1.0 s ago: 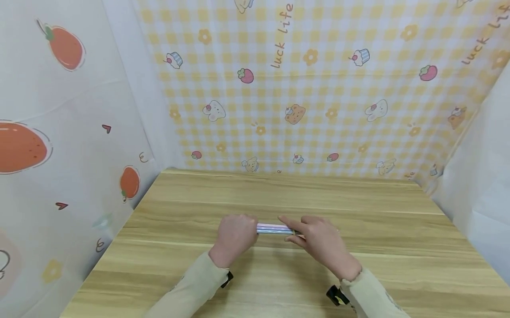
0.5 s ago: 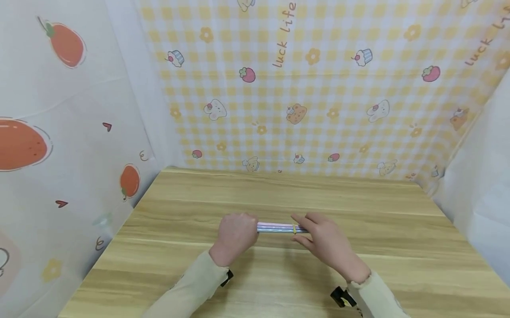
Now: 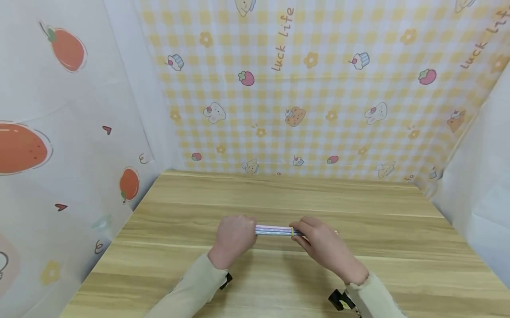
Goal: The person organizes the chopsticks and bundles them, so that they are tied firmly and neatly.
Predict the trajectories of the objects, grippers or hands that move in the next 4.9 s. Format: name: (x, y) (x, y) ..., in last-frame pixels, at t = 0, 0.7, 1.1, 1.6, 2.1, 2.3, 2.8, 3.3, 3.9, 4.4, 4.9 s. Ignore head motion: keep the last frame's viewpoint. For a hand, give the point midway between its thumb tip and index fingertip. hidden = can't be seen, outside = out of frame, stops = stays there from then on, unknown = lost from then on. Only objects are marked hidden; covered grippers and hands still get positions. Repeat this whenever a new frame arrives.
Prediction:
yellow rubber band: (292, 231) (293, 231) (291, 231) (293, 228) (291, 230) (289, 231) (287, 231) (284, 230) (285, 230) (282, 230) (281, 233)
right hand: (290, 235) (282, 232) (279, 231) (288, 228) (289, 233) (285, 234) (274, 231) (284, 233) (275, 232) (277, 233) (290, 239)

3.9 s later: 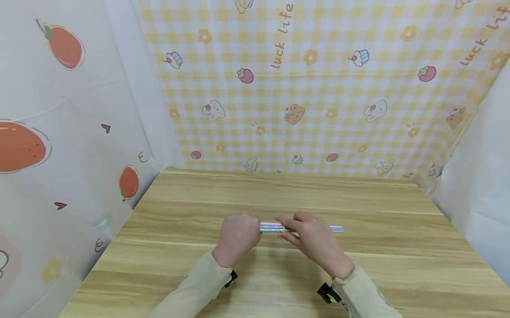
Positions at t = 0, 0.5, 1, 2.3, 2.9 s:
bundle of pastel chopsticks: (283, 228) (281, 228) (279, 231) (278, 244) (277, 248)
yellow rubber band: (284, 228) (282, 228) (280, 231) (281, 244) (280, 249)
left hand: (248, 230) (247, 231) (248, 233) (257, 250) (256, 253)
right hand: (275, 230) (277, 230) (289, 236) (289, 248) (290, 252)

